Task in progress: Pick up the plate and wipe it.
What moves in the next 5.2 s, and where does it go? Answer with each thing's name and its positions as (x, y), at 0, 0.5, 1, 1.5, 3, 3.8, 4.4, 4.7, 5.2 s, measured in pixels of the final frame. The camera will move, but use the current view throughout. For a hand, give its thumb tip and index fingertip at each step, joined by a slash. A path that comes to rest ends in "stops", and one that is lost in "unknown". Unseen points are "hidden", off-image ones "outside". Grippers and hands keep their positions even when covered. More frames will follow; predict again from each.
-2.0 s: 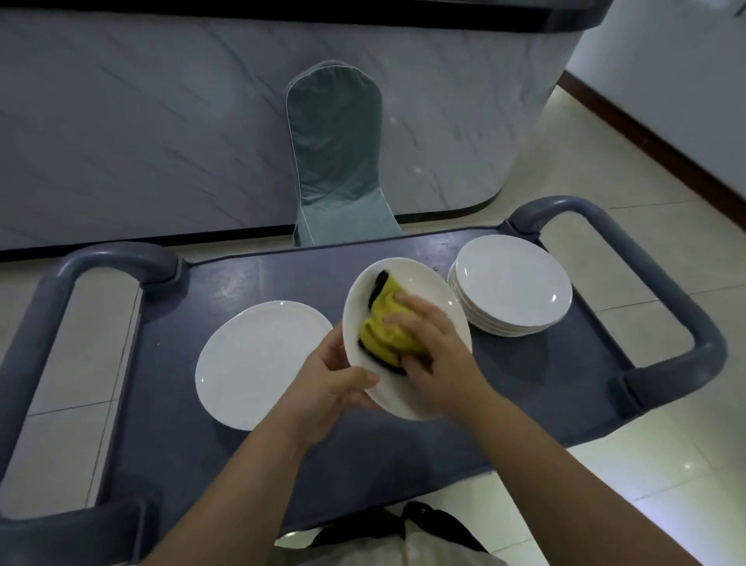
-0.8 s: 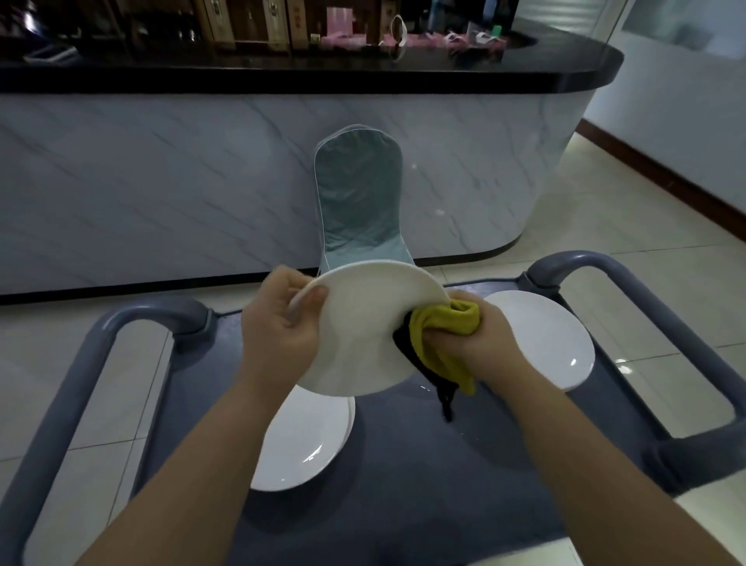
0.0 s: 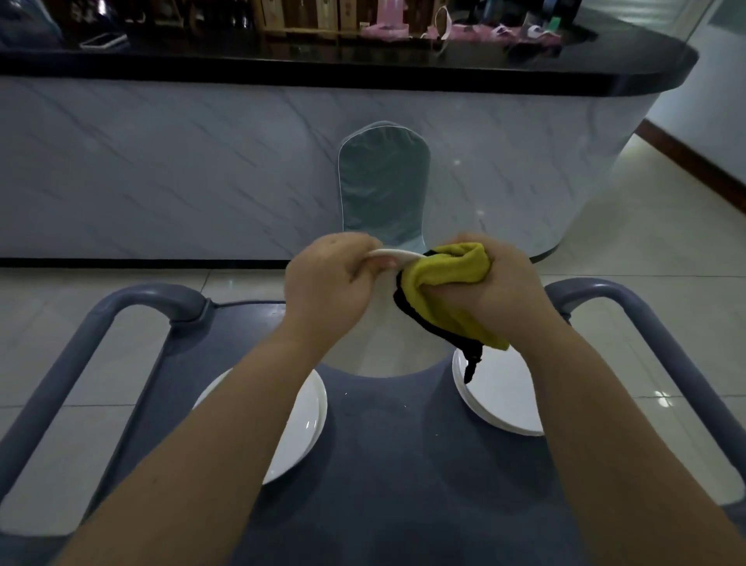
white ceramic plate: (385, 315) (381, 375) (416, 360) (401, 384) (424, 369) (406, 341) (362, 344) (374, 353) (423, 382)
yellow cloth with black trim: (443, 292) (443, 389) (463, 337) (462, 383) (485, 373) (467, 339) (452, 331) (394, 365) (476, 360)
left hand: (384, 246)/(377, 258) (309, 344)/(326, 357) (429, 299)/(413, 307) (370, 344)/(360, 336) (418, 335)/(397, 316) (323, 352)/(335, 360) (346, 370)/(342, 349) (358, 382)/(356, 356) (408, 422)/(402, 389)
right hand: (421, 269)/(439, 275) (430, 369)/(440, 354) (443, 322)/(464, 325) (447, 363)/(461, 359) (469, 360)/(479, 353) (456, 331)/(464, 328) (438, 320)/(463, 285) (402, 396)/(390, 351) (466, 375)/(472, 338)

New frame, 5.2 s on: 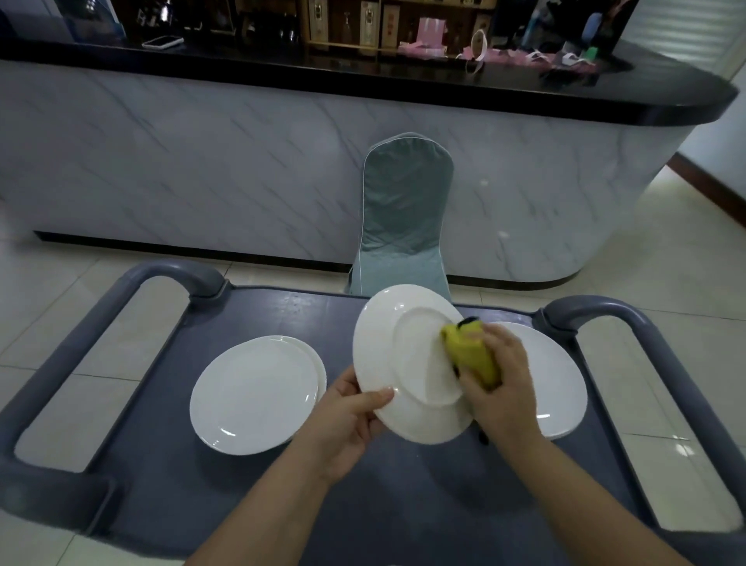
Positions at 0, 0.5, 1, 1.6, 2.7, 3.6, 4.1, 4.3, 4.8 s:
white ceramic plate: (416, 363) (433, 377) (426, 376) (409, 402) (364, 357) (396, 367) (388, 358) (402, 369) (397, 372)
yellow cloth with black trim: (470, 350) (479, 326) (464, 308) (384, 326) (363, 420) (404, 347) (404, 384) (445, 340) (411, 338)
left hand: (397, 397)/(396, 369) (416, 423)/(412, 384) (412, 423)/(411, 381) (395, 416)/(387, 381) (350, 386)/(347, 364) (387, 403)/(373, 366) (375, 396)/(360, 358) (389, 415)/(375, 372) (378, 406)/(369, 367)
right hand: (459, 363)/(468, 329) (474, 342)/(475, 312) (459, 322)/(460, 296) (388, 344)/(375, 315) (374, 451)/(352, 421) (403, 371)/(395, 338) (410, 409)/(394, 384) (444, 355)/(437, 331) (411, 359)/(404, 331)

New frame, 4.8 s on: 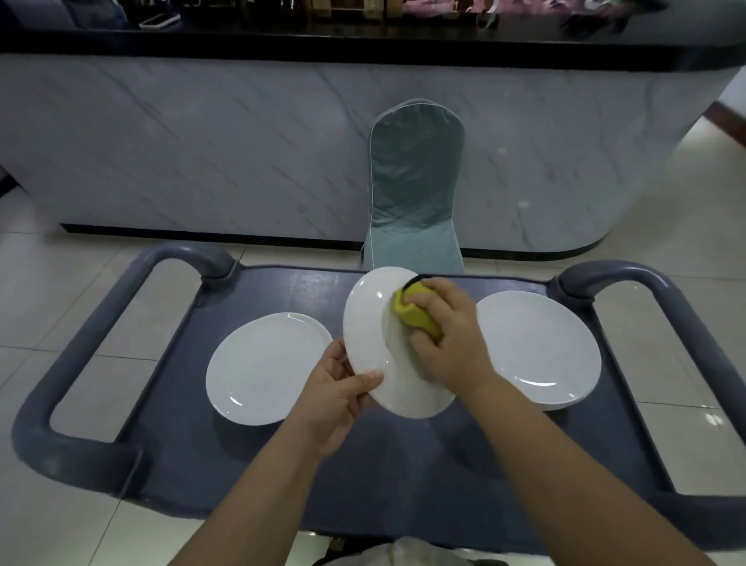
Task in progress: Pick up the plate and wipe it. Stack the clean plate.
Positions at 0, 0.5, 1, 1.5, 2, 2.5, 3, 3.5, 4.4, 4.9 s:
white ceramic plate: (400, 342) (395, 348) (406, 383) (389, 321) (426, 315) (506, 292) (549, 330) (531, 342) (537, 350) (537, 350)
white ceramic plate: (268, 368) (268, 368) (268, 368) (268, 368) (268, 368) (268, 368) (268, 368) (268, 368) (268, 368) (241, 399)
yellow cloth with black trim: (414, 308) (431, 363) (370, 312) (386, 359) (437, 294) (598, 414) (611, 445) (562, 450) (334, 411) (338, 422)
left hand: (380, 375)/(373, 338) (374, 380)/(365, 343) (389, 391)/(379, 354) (368, 347)/(364, 322) (406, 346)/(403, 309) (491, 279)/(511, 274) (536, 366)/(564, 355) (482, 402)/(515, 397) (242, 428)/(246, 452) (224, 429)/(232, 430)
right hand: (414, 329)/(406, 302) (425, 378)/(423, 361) (359, 322)/(359, 305) (371, 379)/(374, 359) (424, 306)/(427, 290) (612, 391)/(605, 380) (623, 430)/(621, 421) (571, 434)/(573, 429) (326, 402)/(329, 396) (331, 410)/(331, 407)

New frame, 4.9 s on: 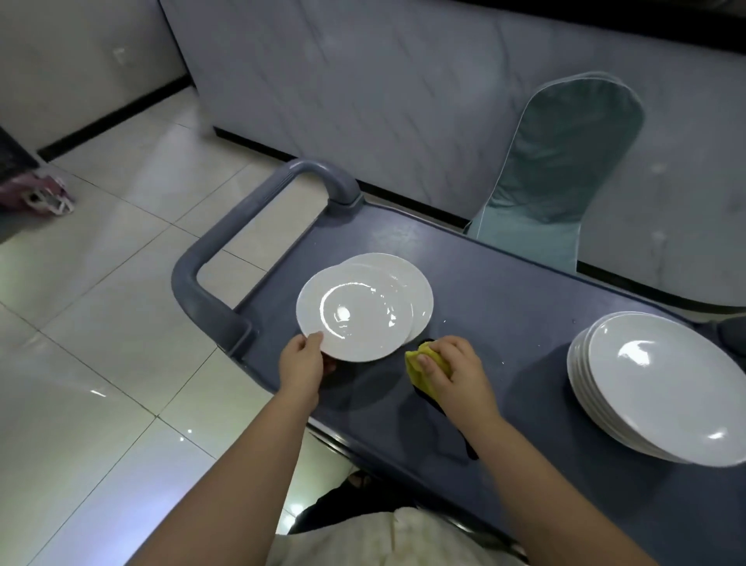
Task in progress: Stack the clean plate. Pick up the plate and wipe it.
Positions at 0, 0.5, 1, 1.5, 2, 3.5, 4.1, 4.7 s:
white ceramic plate: (354, 312) (346, 296) (383, 327) (464, 325) (520, 331) (507, 290) (520, 289) (498, 261)
yellow cloth with black trim: (424, 370) (429, 366) (473, 336) (483, 310) (535, 279) (470, 323) (552, 322) (582, 304)
left hand: (321, 334)/(325, 339) (323, 276)/(312, 274) (348, 368)/(335, 315) (426, 377)/(422, 323) (472, 384)/(481, 323) (458, 341)/(466, 290) (469, 338)/(483, 292) (451, 234)/(465, 228)
right hand: (421, 356)/(420, 354) (426, 351)/(425, 348) (485, 299)/(484, 304) (479, 334)/(482, 291) (524, 305)/(539, 261) (477, 358)/(467, 320) (551, 344)/(554, 310) (579, 333)/(584, 293)

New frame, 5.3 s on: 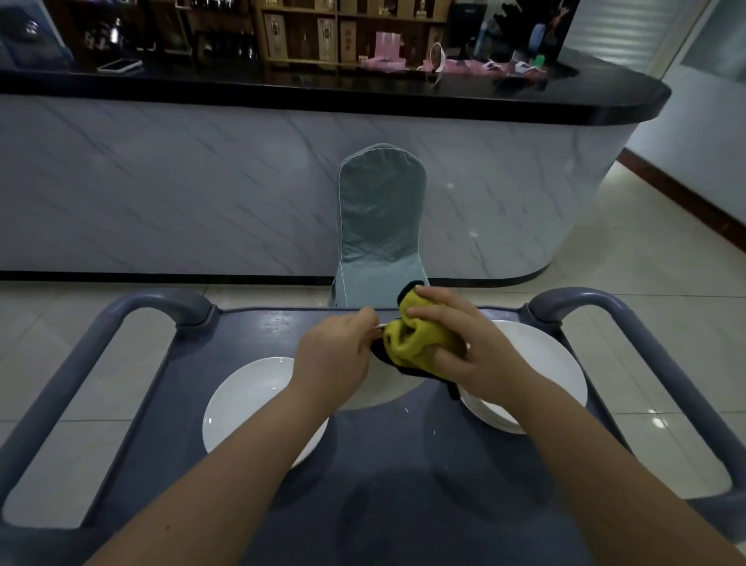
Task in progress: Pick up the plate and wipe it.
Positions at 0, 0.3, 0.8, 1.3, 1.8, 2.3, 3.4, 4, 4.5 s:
white ceramic plate: (375, 371) (370, 351) (370, 377) (367, 368) (375, 380) (386, 386) (392, 375) (387, 394) (382, 382)
yellow cloth with black trim: (414, 336) (403, 332) (398, 349) (420, 380) (416, 374) (425, 380) (424, 372) (422, 385) (427, 387)
left hand: (369, 327)/(362, 336) (372, 305)/(371, 312) (371, 319)/(383, 320) (345, 321)/(356, 313) (396, 330)/(390, 338) (417, 333)/(404, 344) (404, 335)/(408, 338) (392, 348)/(397, 347) (355, 324)/(365, 330)
right hand: (426, 349)/(409, 310) (395, 348)/(391, 294) (371, 346)/(380, 312) (400, 353)/(412, 342) (405, 348)/(418, 352) (409, 356)/(419, 355) (415, 348)/(422, 349) (411, 361)/(417, 353) (418, 357)/(427, 352)

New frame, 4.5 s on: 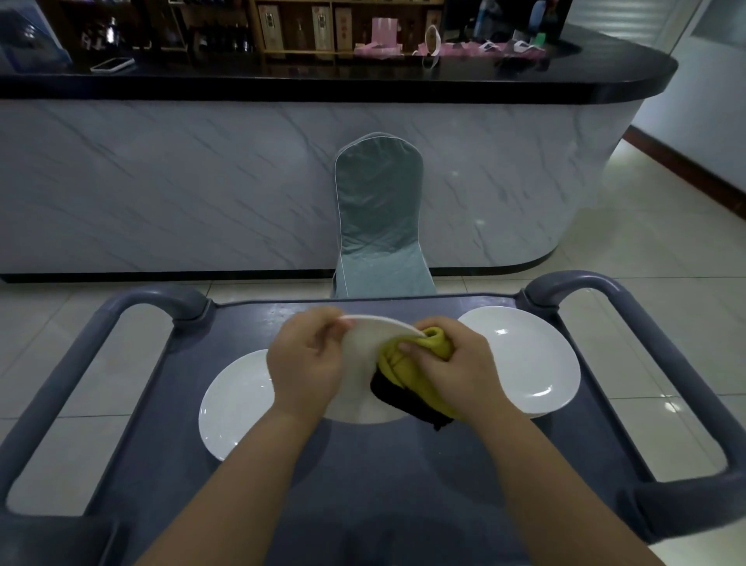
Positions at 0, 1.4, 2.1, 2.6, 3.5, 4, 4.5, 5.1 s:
white ceramic plate: (364, 369) (387, 345) (386, 342) (392, 363) (385, 320) (387, 340) (398, 381) (390, 363)
yellow cloth with black trim: (409, 372) (426, 339) (426, 337) (426, 356) (435, 352) (432, 343) (428, 379) (430, 375)
left hand: (334, 311)/(345, 318) (403, 285)/(390, 291) (398, 277)/(391, 287) (422, 307)/(404, 318) (366, 253)/(373, 257) (427, 279)/(405, 290) (407, 345)/(397, 339) (328, 345)/(334, 348)
right hand: (400, 343)/(409, 338) (409, 308)/(422, 310) (421, 307)/(428, 306) (415, 329)/(427, 332) (431, 309)/(439, 312) (421, 307)/(436, 315) (423, 353)/(434, 363) (427, 343)/(435, 353)

